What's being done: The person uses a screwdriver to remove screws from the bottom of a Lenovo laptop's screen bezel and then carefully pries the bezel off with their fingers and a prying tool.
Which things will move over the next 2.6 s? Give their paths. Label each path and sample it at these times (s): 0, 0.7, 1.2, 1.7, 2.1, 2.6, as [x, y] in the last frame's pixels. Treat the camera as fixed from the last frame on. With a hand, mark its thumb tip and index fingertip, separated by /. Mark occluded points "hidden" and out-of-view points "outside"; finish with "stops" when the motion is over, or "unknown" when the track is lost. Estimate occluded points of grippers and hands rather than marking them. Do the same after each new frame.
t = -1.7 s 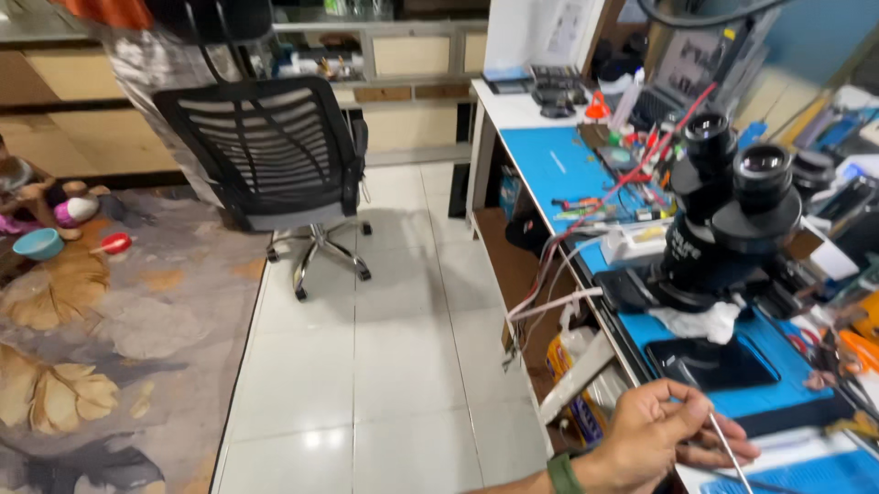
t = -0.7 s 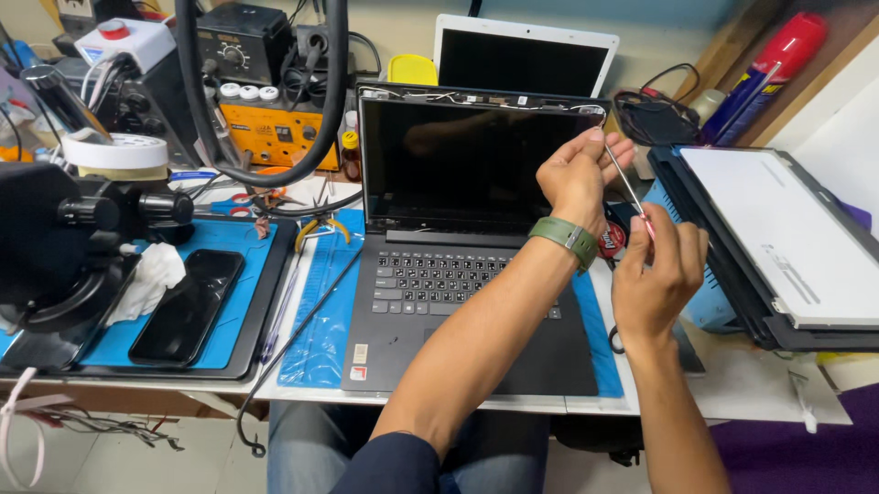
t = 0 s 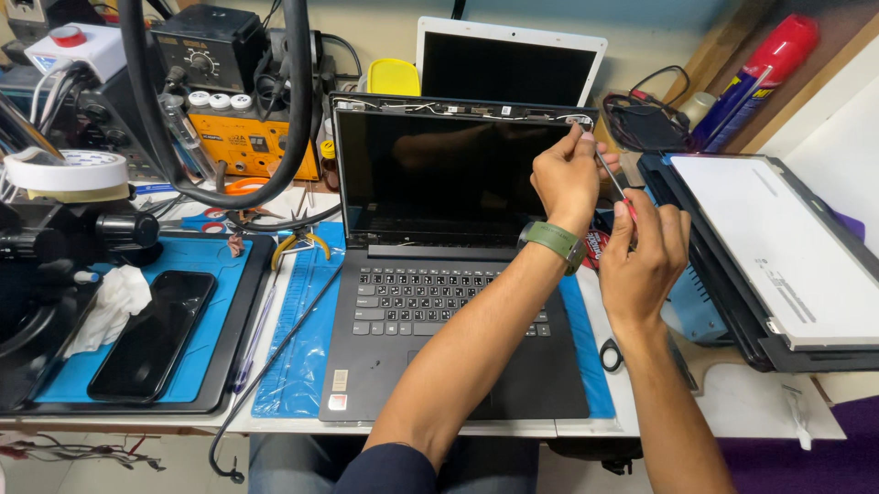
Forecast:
red-handled screwdriver: [622, 195] [624, 185] [622, 178] [620, 176] [623, 187] [648, 279]
left hand: [589, 138]/[582, 129] [584, 135]/[584, 128] [576, 134]/[578, 123] [561, 135]/[569, 126] [553, 139]/[560, 132] [499, 195]/[504, 192]
right hand: [625, 207]/[629, 197] [628, 199]/[630, 190] [628, 194]/[629, 185] [629, 192]/[629, 183] [635, 201]/[637, 194] [660, 297]/[661, 286]

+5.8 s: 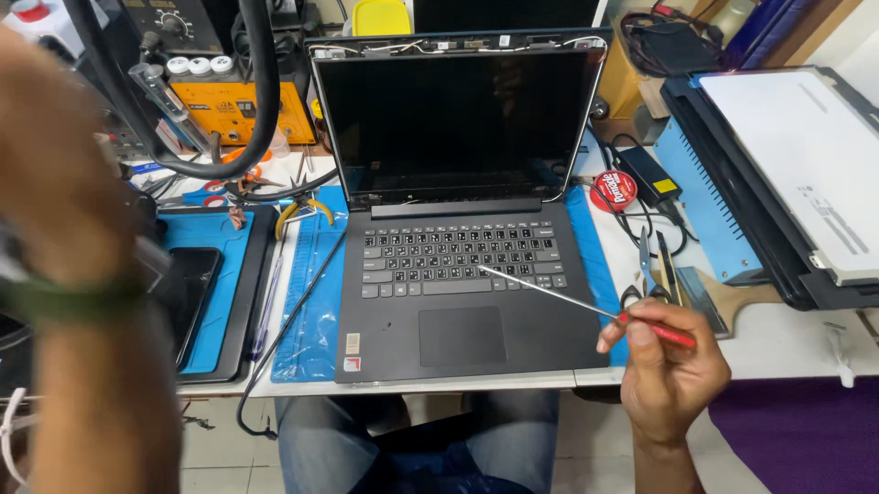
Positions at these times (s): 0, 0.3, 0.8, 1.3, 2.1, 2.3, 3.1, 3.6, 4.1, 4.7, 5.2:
red-handled screwdriver: [597, 310] [620, 347] [635, 318] [628, 180] [612, 336] [618, 342] [619, 187] [610, 184] [628, 180] [635, 218] [644, 224]
dark grey Lenovo laptop: [457, 211] [457, 211] [457, 211] [457, 211] [450, 219] [451, 219] [449, 228] [451, 229] [455, 209] stops
right hand: [637, 333]/[639, 322] [652, 373]/[660, 359] [687, 349]/[686, 338] [649, 175]/[659, 173] [609, 336]/[601, 329] [604, 348]/[600, 323] [646, 183]/[660, 168] [633, 175]/[644, 165] [658, 172]/[670, 163] [679, 201]/[695, 194] [695, 207]/[712, 199]

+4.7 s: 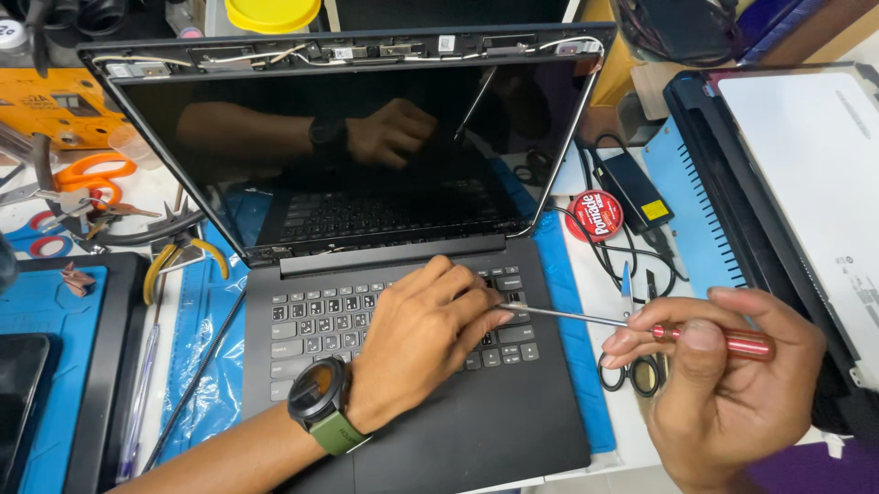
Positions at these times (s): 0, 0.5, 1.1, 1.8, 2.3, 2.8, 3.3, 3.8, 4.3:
red-handled screwdriver: [637, 327] [650, 343] [633, 359] [643, 357] [780, 170] [720, 139] [700, 138] [669, 168] [664, 167]
left hand: [511, 324]/[496, 310] [506, 325]/[488, 323] [495, 326]/[478, 325] [493, 311]/[482, 277] [560, 94]/[553, 3] [537, 69]/[536, 49] [541, 80]/[543, 43] [550, 71]/[547, 41] [539, 59]/[546, 38]
right hand: [704, 320]/[725, 303] [731, 339]/[753, 323] [692, 361]/[724, 341] [674, 375]/[740, 361] [855, 189]/outside [770, 149]/[831, 148] [738, 152]/[792, 157] [694, 191]/[707, 185] [663, 188]/[705, 134]

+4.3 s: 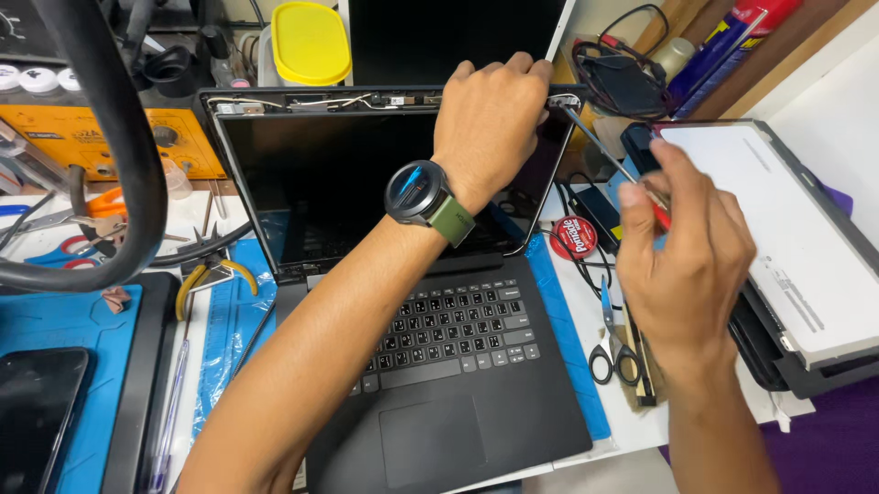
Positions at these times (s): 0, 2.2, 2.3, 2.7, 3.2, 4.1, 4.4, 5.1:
red-handled screwdriver: [635, 182] hidden hidden hidden hidden [616, 152] [636, 151] [668, 149]
dark grey Lenovo laptop: [407, 274] [393, 279] [393, 279] [393, 279] [393, 279] [409, 264] [426, 258] [431, 258]
left hand: [530, 111]/[536, 97] [117, 416]/[79, 391] [174, 451]/[144, 422] outside outside [521, 90]/[534, 85] [553, 77]/[560, 62] [577, 85]/[583, 71]

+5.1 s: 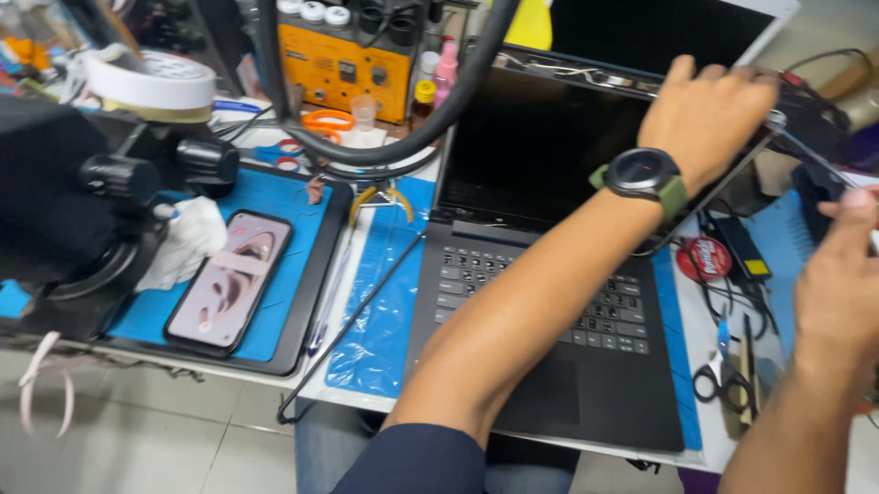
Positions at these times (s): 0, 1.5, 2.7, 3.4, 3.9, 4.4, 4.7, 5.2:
red-handled screwdriver: [845, 182] [554, 372] [582, 385] [591, 395] [582, 410] [565, 471] [569, 481] [635, 416]
left hand: [773, 97]/[781, 85] [460, 382]/[458, 370] [481, 384]/[477, 383] [482, 398]/[483, 394] [487, 417]/[484, 409] [475, 464]/[471, 450] [477, 460]/[477, 449] [508, 385]/[511, 354]
right hand: [864, 205]/[823, 218] [587, 371]/[612, 349] [618, 379]/[646, 358] [642, 393]/[666, 367] [634, 408]/[645, 380] [614, 493]/[619, 464] outside/[624, 482] [687, 460]/[701, 445]

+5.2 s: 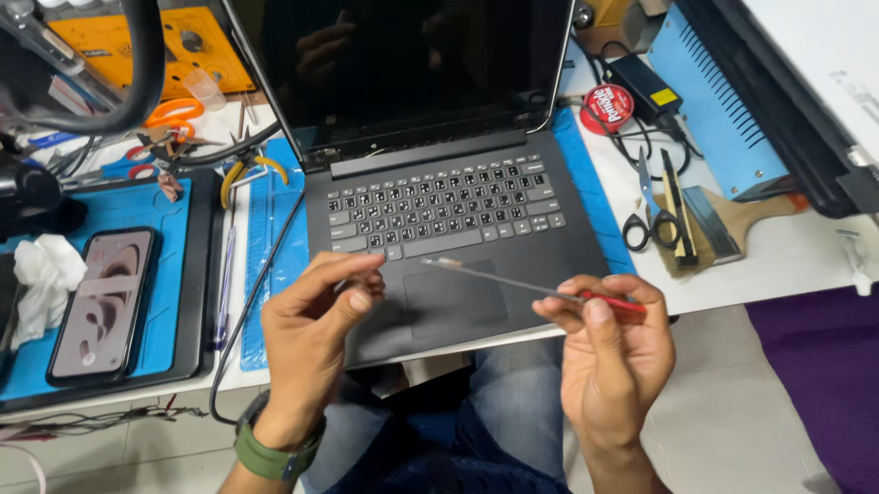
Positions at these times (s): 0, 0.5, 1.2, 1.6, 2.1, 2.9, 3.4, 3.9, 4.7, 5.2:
red-handled screwdriver: [538, 288] [598, 176] [567, 160] [566, 159] [550, 159] [563, 157] [565, 157] [560, 165] [550, 170] [556, 176]
left hand: [375, 297]/[379, 266] [425, 14]/outside outside outside outside outside outside outside [389, 31]/outside [370, 317]/[366, 310]
right hand: [596, 314]/[607, 293] [607, 203]/[611, 187] [574, 179]/[574, 169] [574, 179]/[573, 169] [563, 191]/[557, 161] [570, 178]/[572, 167] [577, 171]/[586, 167] [570, 193]/[569, 155] [555, 187]/[556, 161] [573, 195]/[579, 167]

